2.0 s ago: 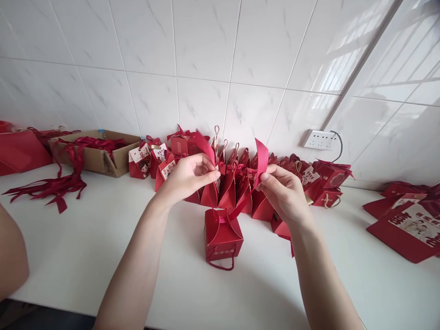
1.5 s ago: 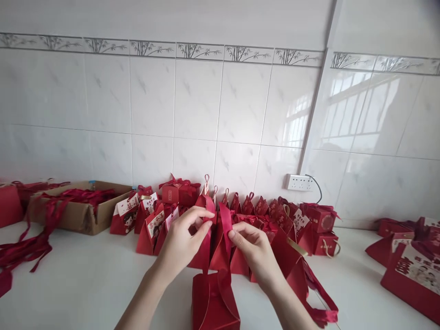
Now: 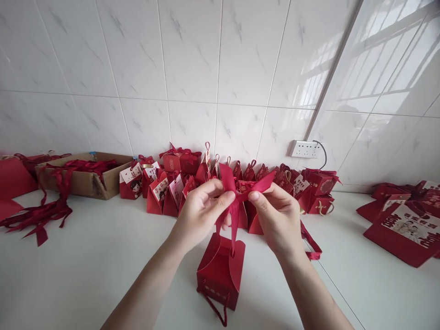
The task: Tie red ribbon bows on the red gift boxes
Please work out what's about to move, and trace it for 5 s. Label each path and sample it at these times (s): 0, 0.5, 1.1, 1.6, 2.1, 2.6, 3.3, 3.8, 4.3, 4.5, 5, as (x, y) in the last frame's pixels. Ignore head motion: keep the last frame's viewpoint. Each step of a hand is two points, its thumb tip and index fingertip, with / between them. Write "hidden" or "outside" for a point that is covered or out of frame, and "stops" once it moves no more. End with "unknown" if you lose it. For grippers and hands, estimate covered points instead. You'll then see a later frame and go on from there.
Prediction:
square red gift box with cord handles: (221, 270) (216, 271) (218, 271) (218, 273) (219, 276) (220, 269) (226, 298) (220, 303) (220, 316) (221, 317) (222, 327)
red satin ribbon: (236, 194) (226, 192) (229, 193) (228, 191) (225, 212) (223, 251) (229, 279) (222, 293) (221, 309) (221, 311) (218, 324)
left hand: (236, 192)/(237, 197) (230, 190)/(228, 194) (233, 200)/(235, 201) (230, 196)/(231, 199) (202, 208)/(201, 209) (169, 232)/(164, 238) (210, 305)/(194, 321) (201, 302)/(186, 318) (193, 314)/(180, 327) (191, 316)/(177, 325) (192, 323)/outside
right hand: (249, 193)/(248, 199) (233, 204)/(235, 206) (233, 204)/(227, 196) (232, 194)/(225, 189) (258, 205)/(261, 192) (303, 270)/(312, 245) (236, 280)/(247, 283) (242, 277)/(258, 312) (248, 320)/(261, 325) (250, 321)/(261, 328) (229, 327)/outside

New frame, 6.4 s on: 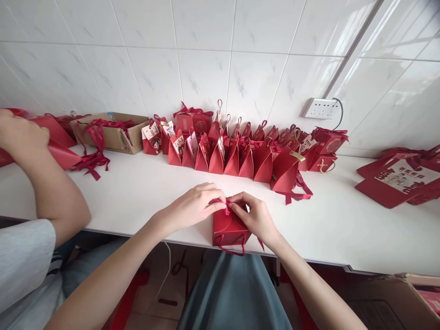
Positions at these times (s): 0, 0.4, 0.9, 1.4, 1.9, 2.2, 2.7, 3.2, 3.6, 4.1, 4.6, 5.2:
red satin ribbon: (226, 205) (227, 206) (230, 207) (227, 205) (227, 205) (229, 203) (231, 208) (229, 210) (230, 211) (232, 214) stops
left hand: (224, 204)/(222, 210) (230, 199)/(229, 205) (229, 198)/(237, 207) (228, 195)/(230, 196) (225, 208)/(229, 209) (230, 204)/(234, 210) (229, 203)/(232, 214) (227, 202)/(229, 216) (219, 204)/(218, 211) (213, 216)/(213, 221) (215, 215)/(214, 222) (210, 215)/(211, 224)
right hand: (231, 204)/(228, 205) (229, 205)/(228, 204) (233, 205)/(230, 208) (229, 205)/(230, 208) (231, 204)/(231, 206) (234, 203)/(234, 205) (235, 203)/(235, 204) (234, 212)/(231, 215) (250, 209)/(242, 215) (251, 211)/(255, 225) (239, 214)/(251, 225) (247, 210)/(256, 221)

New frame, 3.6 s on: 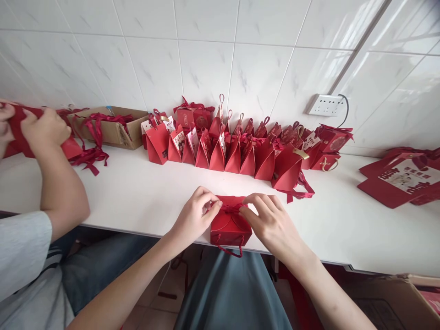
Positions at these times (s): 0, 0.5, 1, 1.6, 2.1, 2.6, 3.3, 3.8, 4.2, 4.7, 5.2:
left hand: (219, 201)/(218, 208) (213, 213)/(214, 218) (215, 212)/(214, 220) (210, 212)/(211, 221) (217, 211)/(218, 212) (220, 211)/(232, 213) (220, 213)/(238, 206) (218, 206)/(216, 189) (218, 209)/(205, 222) (215, 209)/(208, 223) (203, 200)/(210, 200)
right hand: (252, 207)/(243, 213) (252, 208)/(256, 223) (240, 212)/(252, 223) (248, 208)/(257, 219) (224, 203)/(225, 208) (246, 188)/(247, 206) (229, 190)/(231, 191) (246, 210)/(258, 222) (245, 205)/(259, 220) (250, 205)/(259, 220) (248, 242)/(251, 216)

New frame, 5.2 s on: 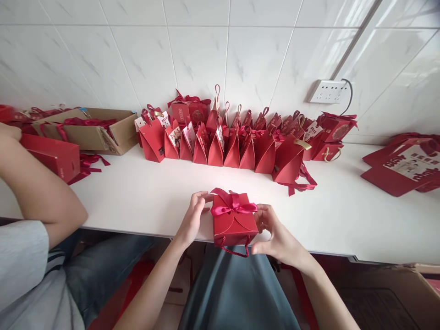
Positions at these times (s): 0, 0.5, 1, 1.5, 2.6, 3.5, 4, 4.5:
square red gift box with cord handles: (234, 219) (232, 201) (234, 202) (233, 202) (237, 204) (248, 211) (244, 205) (251, 202)
red satin ribbon: (232, 205) (234, 197) (235, 198) (233, 198) (236, 208) (253, 218) (245, 207) (249, 204)
left hand: (202, 198)/(209, 197) (199, 199)/(200, 203) (234, 191)/(224, 176) (223, 203)/(209, 192) (222, 197)/(217, 207) (247, 237)/(254, 241) (235, 212)/(215, 190) (232, 208)/(224, 215)
right hand: (249, 239)/(252, 212) (262, 206)/(262, 195) (246, 202)/(256, 217) (246, 206)/(256, 205) (236, 221)/(247, 183) (249, 232)/(278, 189) (245, 222)/(262, 184) (250, 217)/(267, 181)

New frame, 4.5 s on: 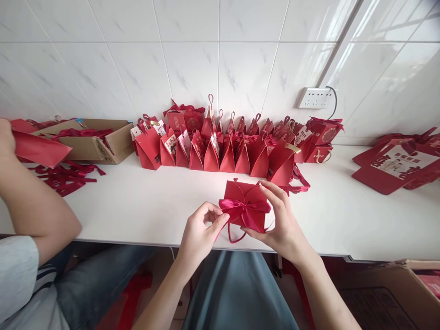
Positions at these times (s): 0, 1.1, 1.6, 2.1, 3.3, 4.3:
square red gift box with cord handles: (245, 206) (244, 217) (244, 217) (245, 217) (248, 217) (262, 199)
red satin ribbon: (244, 208) (251, 224) (253, 226) (252, 224) (248, 221) (266, 200)
left hand: (227, 213)/(220, 220) (239, 237)/(252, 240) (242, 240)/(253, 243) (240, 238)/(252, 241) (216, 211)/(218, 216) (208, 200)/(215, 193)
right hand: (245, 221)/(258, 185) (245, 239)/(269, 194) unknown

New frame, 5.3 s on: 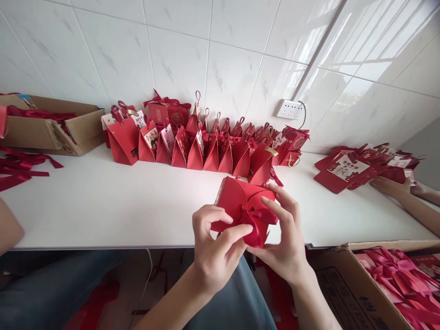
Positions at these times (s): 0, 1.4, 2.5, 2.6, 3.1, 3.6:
square red gift box with cord handles: (244, 212) (255, 221) (250, 226) (249, 226) (250, 226) (253, 227)
red satin ribbon: (250, 217) (255, 222) (258, 235) (257, 235) (258, 235) (261, 236)
left hand: (238, 224)/(250, 228) (247, 214)/(235, 194) (252, 251)/(259, 257) stops
right hand: (243, 233)/(260, 196) (254, 242)/(292, 191) (250, 250)/(289, 200) (249, 251)/(288, 200) (251, 252)/(289, 205) (253, 253)/(292, 206)

